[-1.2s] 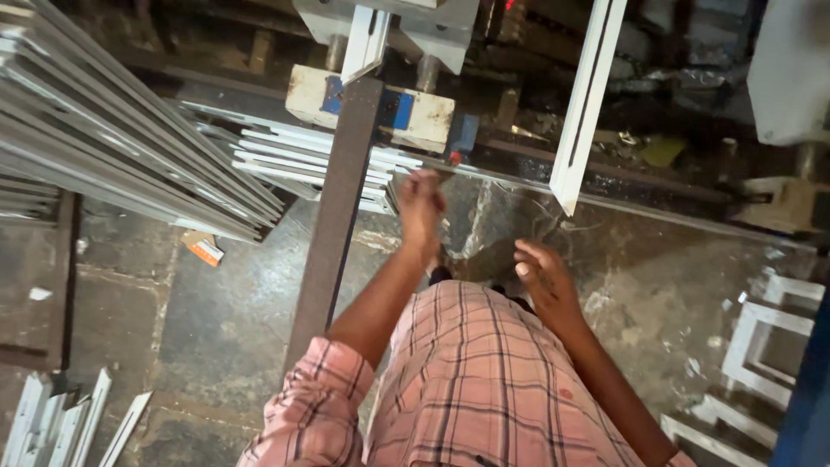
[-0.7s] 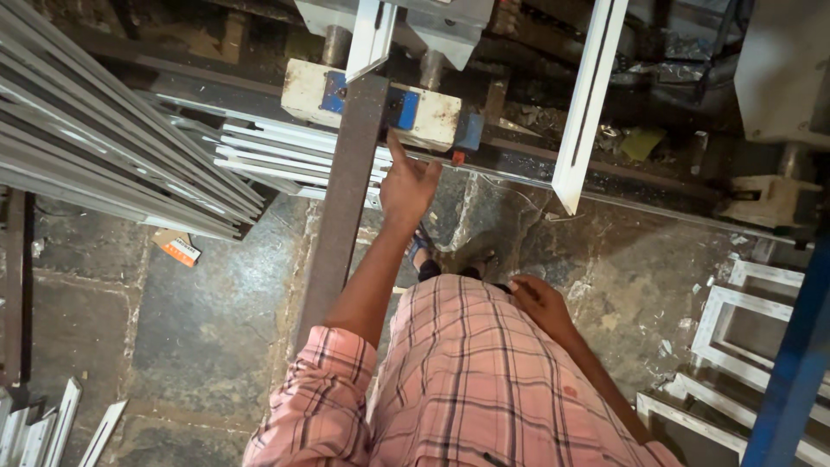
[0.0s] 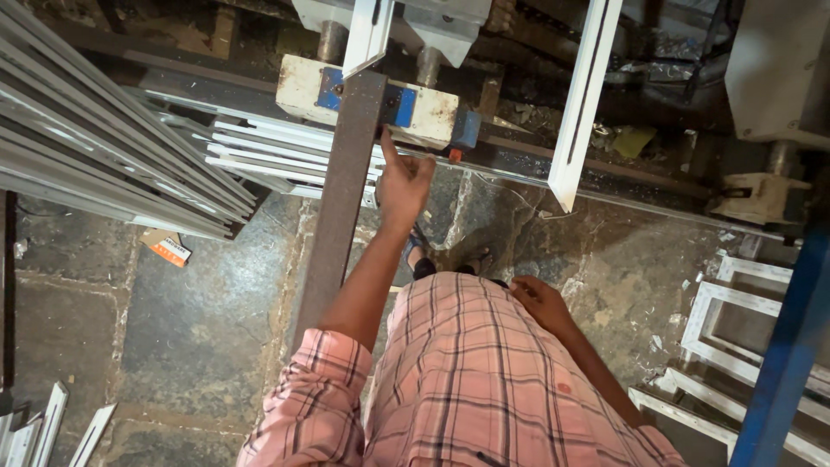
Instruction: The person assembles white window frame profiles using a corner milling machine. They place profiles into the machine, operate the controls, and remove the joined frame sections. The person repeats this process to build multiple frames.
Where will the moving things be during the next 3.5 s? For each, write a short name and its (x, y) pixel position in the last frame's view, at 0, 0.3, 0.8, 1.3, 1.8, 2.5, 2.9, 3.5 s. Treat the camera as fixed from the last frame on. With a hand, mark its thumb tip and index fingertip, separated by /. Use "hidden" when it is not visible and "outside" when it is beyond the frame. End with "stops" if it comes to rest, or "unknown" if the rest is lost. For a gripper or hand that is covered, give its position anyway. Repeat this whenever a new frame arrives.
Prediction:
left hand: (428, 161)/(384, 132) (425, 163)/(392, 138) (424, 167)/(394, 140) (427, 166)/(405, 142) (433, 170)/(422, 172) (455, 181)/(455, 175) (466, 156)/(459, 153) (447, 166)/(439, 167)
right hand: (508, 283)/(510, 274) (512, 285)/(514, 280) (513, 287)/(514, 283) (514, 292)/(516, 285) (514, 292)/(514, 285) (513, 286)/(514, 278) (515, 284)/(515, 278) (556, 230)/(552, 222)

